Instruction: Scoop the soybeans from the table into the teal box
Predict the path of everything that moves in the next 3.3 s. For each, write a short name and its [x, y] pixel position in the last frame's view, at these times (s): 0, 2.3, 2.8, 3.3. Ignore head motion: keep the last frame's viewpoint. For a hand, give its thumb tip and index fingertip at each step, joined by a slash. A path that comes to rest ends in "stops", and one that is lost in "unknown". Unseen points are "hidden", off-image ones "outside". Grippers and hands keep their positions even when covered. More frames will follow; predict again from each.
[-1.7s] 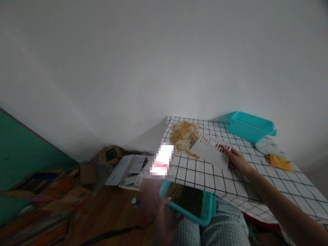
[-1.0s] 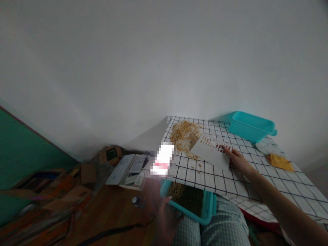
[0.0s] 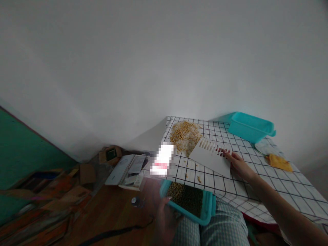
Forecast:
white slotted plastic divider: [211, 156] [225, 178] [243, 164] [226, 152]
right hand: [219, 151]/[219, 153] [239, 190]/[233, 184] [253, 171]/[248, 168] [239, 150]/[237, 151]

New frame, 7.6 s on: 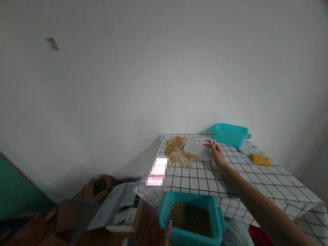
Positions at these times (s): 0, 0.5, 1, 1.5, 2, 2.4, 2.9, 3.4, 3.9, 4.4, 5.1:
teal plastic box containing beans: hidden hidden hidden [194, 221] [194, 221] [194, 221] [193, 220] [189, 219] [185, 218] stops
white slotted plastic divider: [199, 147] [199, 152] [200, 154] [207, 156] [213, 158] [214, 159] [223, 170] [206, 186] [193, 173] [194, 158] [192, 166]
right hand: [209, 141]/[206, 143] [208, 146]/[205, 147] [209, 146]/[207, 149] [217, 148]/[214, 149] [222, 152]/[219, 153] [225, 155]/[221, 156] [233, 162]/[230, 163] [219, 180]/[213, 180] [204, 165]/[200, 167] [203, 153]/[201, 153] [201, 159]/[198, 160]

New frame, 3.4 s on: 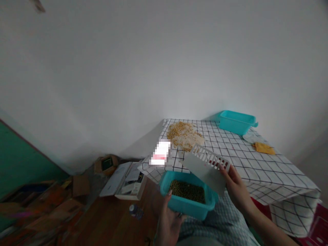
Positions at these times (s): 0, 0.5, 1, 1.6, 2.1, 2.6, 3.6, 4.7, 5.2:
white slotted plastic divider: [207, 168] [195, 156] [197, 143] [194, 150] [204, 144] [205, 144] [211, 149] stops
right hand: [221, 164]/[214, 163] [207, 149]/[202, 151] [207, 138]/[203, 139] [204, 144]/[201, 145] [216, 139]/[212, 138] [215, 138]/[212, 138] [223, 144]/[218, 143] stops

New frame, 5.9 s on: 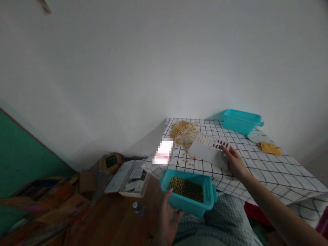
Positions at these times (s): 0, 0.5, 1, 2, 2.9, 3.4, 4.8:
white slotted plastic divider: [209, 150] [211, 152] [209, 153] [207, 155] [203, 158] [197, 157] [211, 139]
right hand: [221, 145]/[218, 145] [222, 147]/[219, 146] [221, 147]/[218, 146] [219, 149]/[215, 148] [214, 151]/[210, 152] [208, 150]/[204, 151] [221, 132]/[220, 134]

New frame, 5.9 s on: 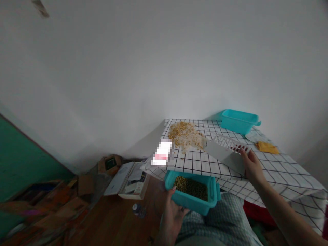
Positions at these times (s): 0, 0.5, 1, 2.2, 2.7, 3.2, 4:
teal plastic box containing beans: [192, 191] [191, 192] hidden [187, 190] stops
white slotted plastic divider: [228, 154] [220, 148] [215, 152] [202, 148] [198, 147] [193, 149] [190, 161]
right hand: [238, 147]/[237, 149] [233, 143]/[230, 142] [227, 144]/[225, 144] [213, 142]/[210, 143] [208, 140]/[207, 142] [202, 141]/[199, 141] [201, 150]/[197, 152]

